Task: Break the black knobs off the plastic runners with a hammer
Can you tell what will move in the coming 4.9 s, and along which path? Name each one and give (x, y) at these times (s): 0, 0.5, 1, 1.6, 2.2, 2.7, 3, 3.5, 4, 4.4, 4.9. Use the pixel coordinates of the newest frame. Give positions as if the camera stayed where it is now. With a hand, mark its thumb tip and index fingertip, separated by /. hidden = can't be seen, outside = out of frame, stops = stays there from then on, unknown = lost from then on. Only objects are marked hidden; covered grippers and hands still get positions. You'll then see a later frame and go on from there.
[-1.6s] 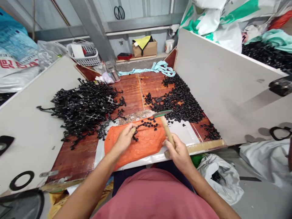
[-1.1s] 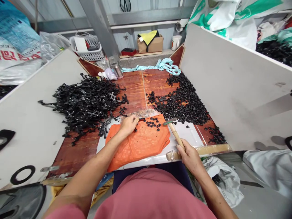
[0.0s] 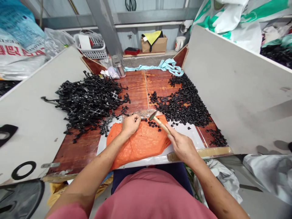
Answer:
wooden-handled hammer: (163, 127) (157, 124) (166, 127) (164, 146) (167, 142) (169, 132) (168, 131) (161, 121) (159, 123) (166, 123) (162, 132)
black plastic runner with knobs: (139, 120) (138, 119) (134, 117) (143, 125) (144, 126) (144, 126) (145, 126) (145, 126) (145, 126) (150, 133) (150, 135)
left hand: (139, 119)/(139, 123) (139, 119)/(139, 122) (134, 119)/(134, 109) (142, 121)/(138, 127) (145, 122)/(141, 129) (144, 122)/(139, 127) (144, 122)/(140, 128) (145, 122)/(141, 128) (144, 122)/(142, 127) (151, 132)/(148, 118) (148, 127)/(149, 122)
right hand: (171, 136)/(167, 125) (163, 131)/(159, 120) (174, 139)/(170, 126) (174, 157)/(168, 145) (176, 153)/(170, 141) (178, 143)/(173, 132) (176, 141)/(172, 130) (168, 133)/(163, 120) (168, 131)/(163, 121) (159, 133)/(161, 135) (156, 143)/(157, 141)

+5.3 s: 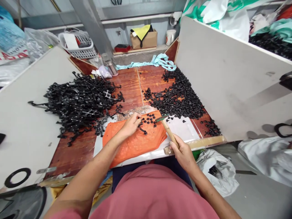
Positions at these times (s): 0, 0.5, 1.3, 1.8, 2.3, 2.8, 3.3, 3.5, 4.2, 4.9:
wooden-handled hammer: (169, 132) (169, 132) (162, 123) (155, 124) (175, 131) (174, 131) (175, 132) (178, 131) (168, 123) (175, 130)
black plastic runner with knobs: hidden hidden hidden hidden hidden hidden (159, 95) (159, 94) (156, 141) (142, 119)
right hand: (172, 142)/(168, 135) (172, 143)/(168, 135) (169, 134)/(165, 122) (163, 133)/(158, 122) (181, 140)/(177, 130) (180, 141)/(175, 131) (181, 140)/(175, 131) (182, 138)/(177, 133) (163, 135)/(165, 136) (178, 140)/(174, 135)

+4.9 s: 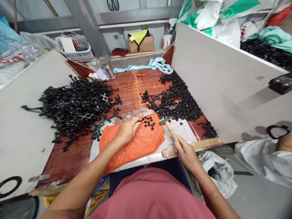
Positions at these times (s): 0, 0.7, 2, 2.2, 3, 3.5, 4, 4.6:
wooden-handled hammer: (172, 133) (171, 133) (158, 122) (155, 125) (157, 127) (169, 125) (152, 131) (171, 134)
black plastic runner with knobs: (139, 122) (141, 123) (140, 125) (139, 124) (143, 132) (147, 129) (146, 144) (139, 131)
left hand: (139, 123)/(141, 123) (142, 124)/(142, 124) (142, 125)/(143, 123) (141, 124)/(143, 123) (139, 132)/(136, 127) (140, 142)/(137, 128) (147, 143)/(149, 147) (139, 124)/(136, 132)
right hand: (176, 143)/(172, 138) (175, 142)/(170, 138) (164, 132)/(160, 121) (163, 133)/(158, 123) (150, 139)/(151, 136) (157, 136)/(157, 137) (151, 145)/(150, 146) (175, 142)/(171, 135)

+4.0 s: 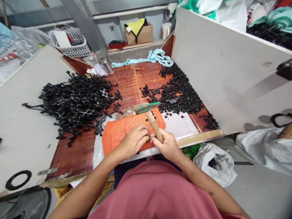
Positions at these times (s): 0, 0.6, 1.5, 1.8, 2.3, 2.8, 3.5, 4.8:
wooden-handled hammer: (154, 125) (173, 127) (172, 128) (171, 129) (171, 128) (171, 128) (158, 123) (171, 126)
black plastic runner with knobs: (148, 137) (140, 125) (141, 124) (141, 124) (141, 125) (141, 125) (141, 125) (136, 119)
left hand: (148, 137)/(151, 140) (141, 118)/(138, 126) (142, 119)/(141, 125) (141, 118)/(141, 125) (142, 119)/(141, 125) (142, 120)/(142, 125) (143, 120)/(142, 125) (140, 109)/(143, 109)
right hand: (153, 138)/(152, 139) (177, 135)/(172, 128) (177, 137)/(173, 129) (177, 137)/(172, 128) (176, 136)/(172, 127) (176, 136)/(172, 128) (167, 133)/(162, 121) (176, 134)/(172, 125)

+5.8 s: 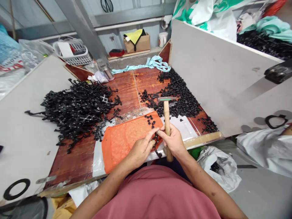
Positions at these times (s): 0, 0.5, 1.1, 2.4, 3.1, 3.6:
wooden-handled hammer: (167, 122) (170, 127) (170, 128) (157, 115) (165, 116) (172, 127)
black plastic runner with knobs: (156, 144) (141, 119) (143, 118) (143, 119) (142, 117) (145, 122)
left hand: (154, 141)/(158, 133) (137, 113)/(138, 117) (141, 112)/(142, 115) (141, 111)/(141, 113) (139, 111)/(139, 114) (143, 115)/(141, 119)
right hand: (157, 131)/(162, 131) (172, 136)/(170, 137) (174, 136)/(170, 136) (164, 125)/(159, 114) (171, 125)/(167, 115) (177, 137)/(174, 127)

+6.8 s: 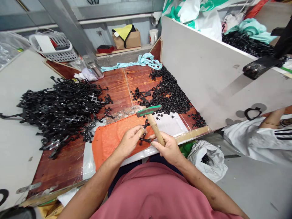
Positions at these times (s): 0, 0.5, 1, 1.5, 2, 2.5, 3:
wooden-handled hammer: (156, 130) (171, 129) (169, 129) (156, 126) (154, 128) (149, 130) (150, 132)
black plastic runner with knobs: (145, 134) (139, 128) (140, 128) (140, 129) (138, 131) (142, 139) (145, 137)
left hand: (144, 128)/(145, 134) (137, 126)/(135, 133) (138, 126)/(137, 132) (138, 126)/(138, 133) (136, 133)/(141, 126) (143, 139)/(141, 128) (142, 128)/(145, 133)
right hand: (152, 142)/(151, 139) (175, 139)/(171, 135) (175, 138)/(171, 130) (165, 137)/(159, 125) (163, 137)/(158, 127) (150, 141)/(152, 142) (150, 144)/(149, 141)

